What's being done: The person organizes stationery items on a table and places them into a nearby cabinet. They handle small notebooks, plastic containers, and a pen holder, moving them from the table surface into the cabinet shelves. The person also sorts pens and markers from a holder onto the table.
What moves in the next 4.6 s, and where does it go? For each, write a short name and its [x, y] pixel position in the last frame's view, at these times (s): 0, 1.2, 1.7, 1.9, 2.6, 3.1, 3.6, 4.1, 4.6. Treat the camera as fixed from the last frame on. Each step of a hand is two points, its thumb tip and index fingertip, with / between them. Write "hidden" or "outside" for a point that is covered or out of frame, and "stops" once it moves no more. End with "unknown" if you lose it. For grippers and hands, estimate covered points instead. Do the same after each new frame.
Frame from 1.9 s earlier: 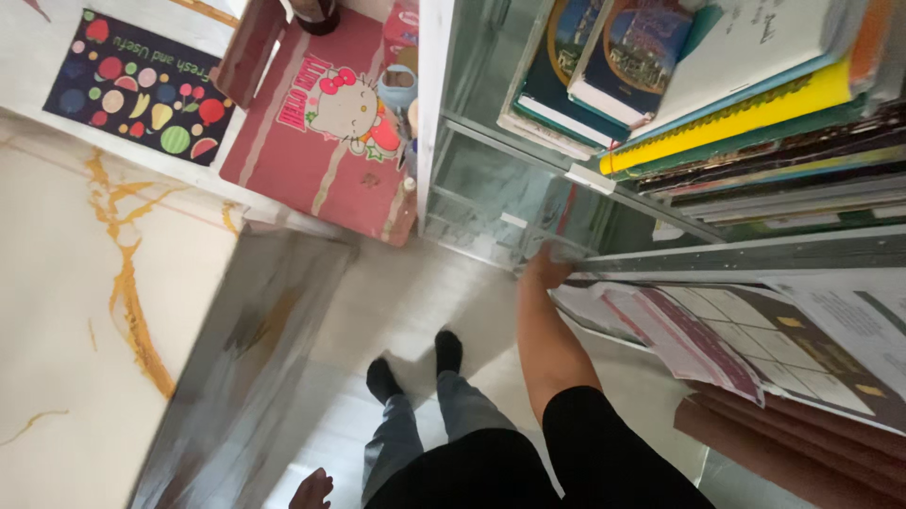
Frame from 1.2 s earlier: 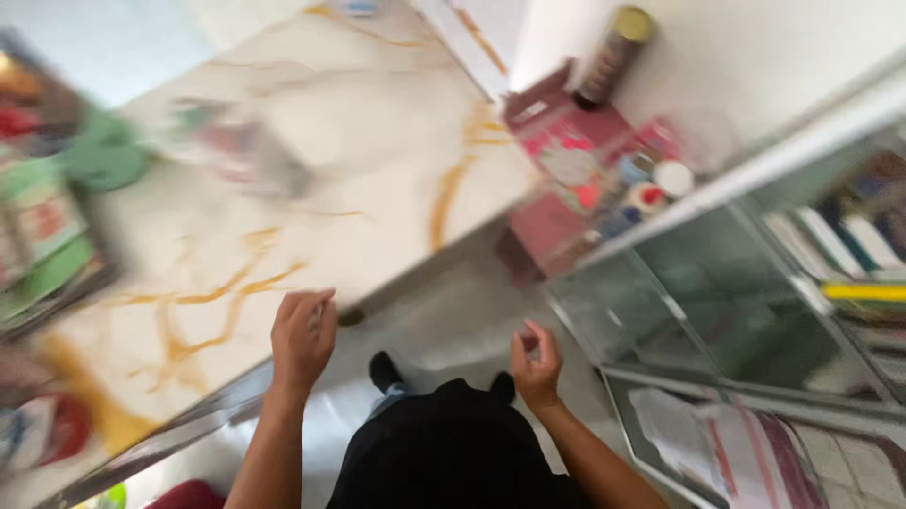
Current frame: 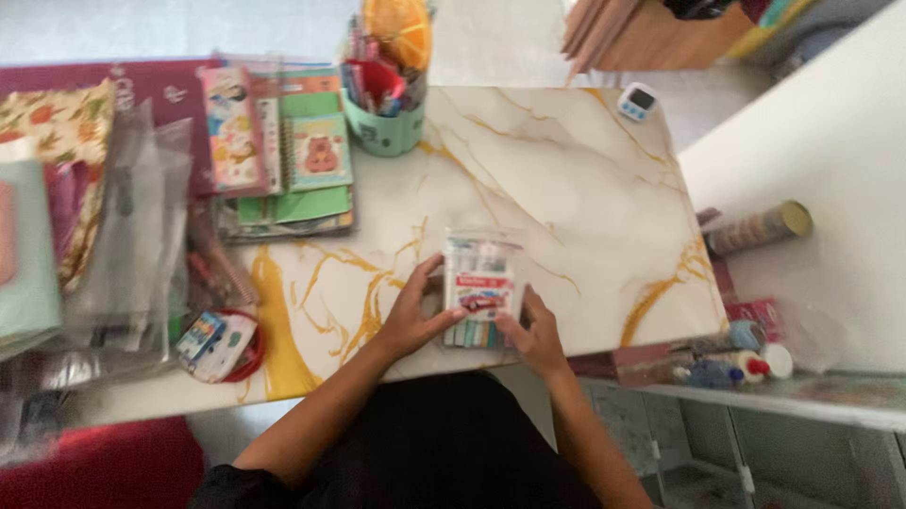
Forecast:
clear plastic marker box: [480, 290] [604, 366] outside [715, 508] [719, 450] [727, 445] [740, 460] [727, 491] [747, 491]
left hand: [462, 316]/[442, 254] [550, 363]/[556, 308] [593, 354]/[597, 322] [598, 343]/[591, 306] [645, 335]/[640, 295] [627, 325]/[628, 288] [615, 332]/[608, 293] [614, 337]/[608, 301] [621, 351]/[616, 312]
right hand: [499, 321]/[504, 288] [586, 399]/[635, 335] outside outside [670, 445]/[714, 465] [675, 443]/[721, 458] [682, 465]/[709, 448] [675, 502]/[697, 502] outside/[718, 502]

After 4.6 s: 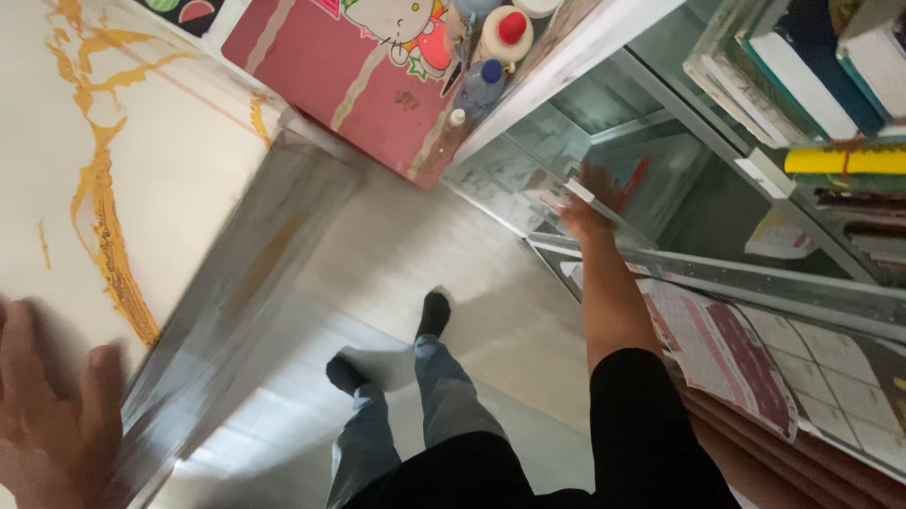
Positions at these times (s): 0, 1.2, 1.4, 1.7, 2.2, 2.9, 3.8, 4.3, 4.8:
clear plastic marker box: [563, 191] [495, 236] stops
left hand: [115, 352]/[20, 313] outside outside outside outside outside outside outside outside
right hand: [558, 206]/[582, 172] outside outside outside outside outside outside outside unknown

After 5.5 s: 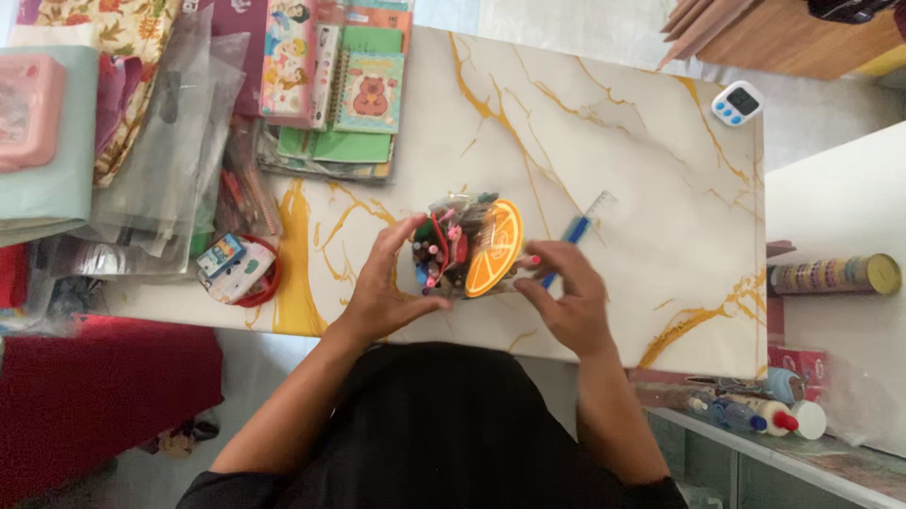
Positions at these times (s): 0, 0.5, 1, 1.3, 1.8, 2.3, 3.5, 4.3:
green pen holder: [456, 250] [455, 251] [457, 254] [452, 253] [459, 251] [457, 253] [461, 251] [483, 260]
pair of pale pink pens: [531, 262] [626, 272] [560, 244] [546, 237] stops
orange-slice hand fan: [494, 247] [494, 247] [494, 247] [494, 247] [494, 247] [494, 247] [696, 216] [609, 225]
left hand: [450, 306]/[415, 219] [435, 290]/[412, 213] [449, 313]/[419, 209] [453, 315]/[413, 204] [453, 313]/[420, 208] [455, 315]/[419, 209] [454, 247]/[446, 216] [448, 263]/[431, 200]
right hand: [519, 283]/[531, 249] [658, 271]/[647, 265] [572, 220]/[583, 219] [505, 271]/[520, 216] [619, 239]/[629, 210] [555, 257]/[568, 243] [705, 241]/[726, 224] [573, 260]/[601, 227]

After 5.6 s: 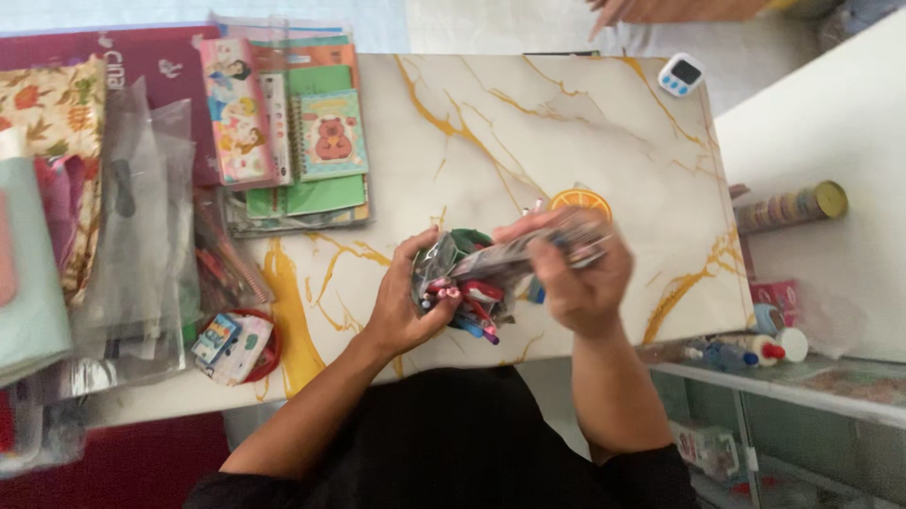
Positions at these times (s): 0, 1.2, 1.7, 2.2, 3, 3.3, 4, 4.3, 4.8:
green pen holder: [462, 280] [402, 288] [400, 275] [400, 275] [410, 276] [408, 277] [410, 279] [407, 277] [403, 275]
plastic-wrapped pens and rulers: [527, 250] [499, 233] [505, 216] stops
bunch of blue and pink pens: hidden hidden hidden hidden [414, 318] [420, 315] [440, 317] [453, 316] [458, 319]
left hand: [454, 293]/[430, 234] [389, 307]/[343, 272] [415, 336]/[323, 266] [404, 326]/[326, 257] [384, 337]/[358, 315] [390, 337]/[383, 322] [405, 319]/[375, 260] stops
right hand: [538, 241]/[541, 223] [509, 206]/[523, 185] [499, 284]/[516, 214] [417, 330]/[431, 268] [446, 360]/[451, 340] [426, 343]/[438, 304] [411, 336]/[426, 303] [421, 348]/[431, 308] [421, 334]/[430, 314]

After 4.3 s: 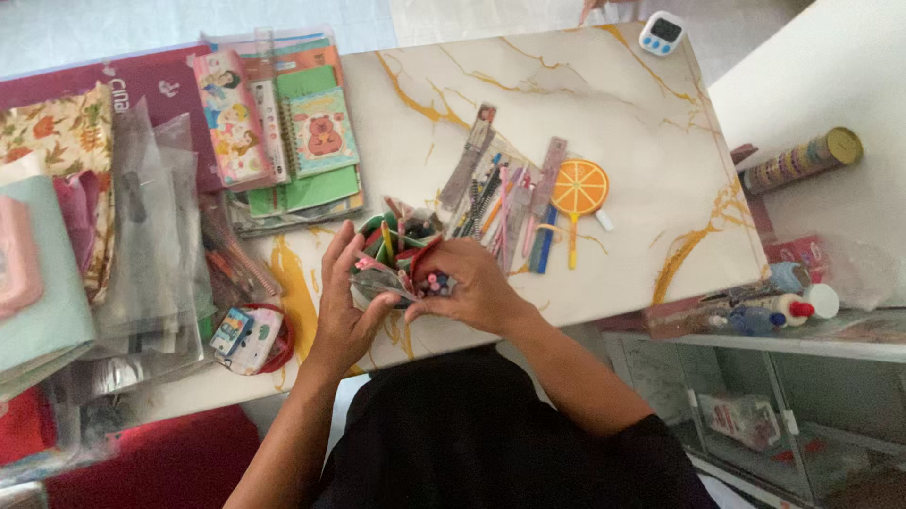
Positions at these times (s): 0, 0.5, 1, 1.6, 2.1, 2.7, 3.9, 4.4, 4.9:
bunch of blue and pink pens: [436, 283] [438, 284] [427, 297] [463, 265] [549, 205] [488, 208] [465, 209] stops
red paper sheet: [425, 256] [425, 256] [425, 256] [447, 240] [403, 164] stops
green and yellow paper sheets: hidden hidden hidden [428, 265] [428, 265] [428, 265] [428, 265] [453, 276] [435, 149]
left hand: [398, 294]/[360, 237] [395, 291]/[356, 238] [384, 292]/[353, 239] [382, 289]/[348, 240] [383, 288]/[352, 240] [380, 290]/[352, 243] [374, 292]/[348, 262] [369, 292]/[340, 260] [409, 304]/[330, 258]
right hand: [410, 320]/[417, 279] [408, 305]/[414, 284] [411, 317]/[415, 297] [476, 236]/[496, 217] [560, 150]/[567, 144] [499, 168]/[529, 140] [460, 189]/[463, 165] [484, 267]/[489, 258] [448, 118]/[455, 71]

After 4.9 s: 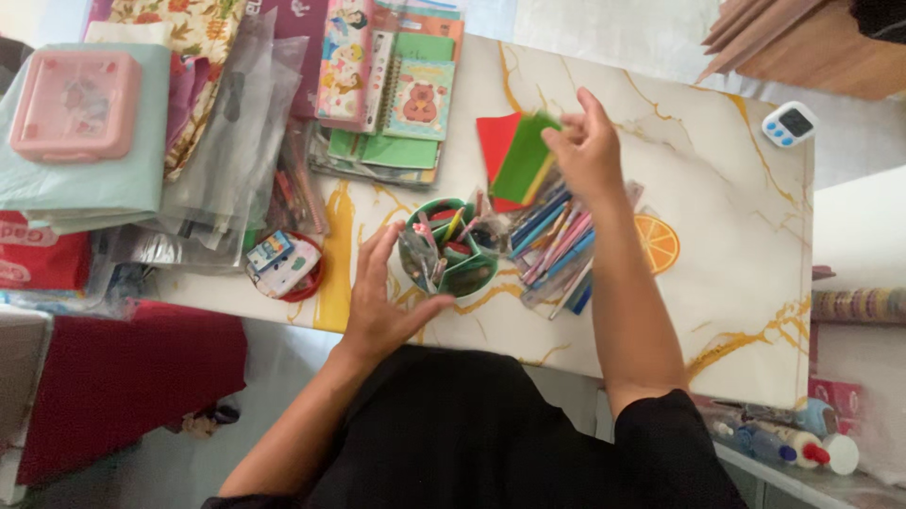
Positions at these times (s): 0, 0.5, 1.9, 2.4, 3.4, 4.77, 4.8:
green pen holder: [450, 249] [450, 249] [449, 271] stops
clear plastic bag of pens: [416, 254] [411, 253] [371, 213] [379, 158] [558, 234] [545, 214] [545, 214]
pink pen with decorative top: hidden hidden [346, 263] [346, 263] [346, 263] [411, 233] [413, 229]
left hand: [447, 298]/[393, 226] [424, 280]/[401, 227] [338, 224]/[369, 180] [302, 126]/[355, 101] [378, 188]/[377, 157] [438, 256]/[434, 218] [437, 255]/[435, 224]
right hand: [552, 134]/[577, 91] [523, 237]/[529, 194] [440, 333]/[506, 221] [475, 350]/[540, 231] [577, 257]/[593, 236] [477, 277]/[519, 224] [482, 274]/[521, 224]

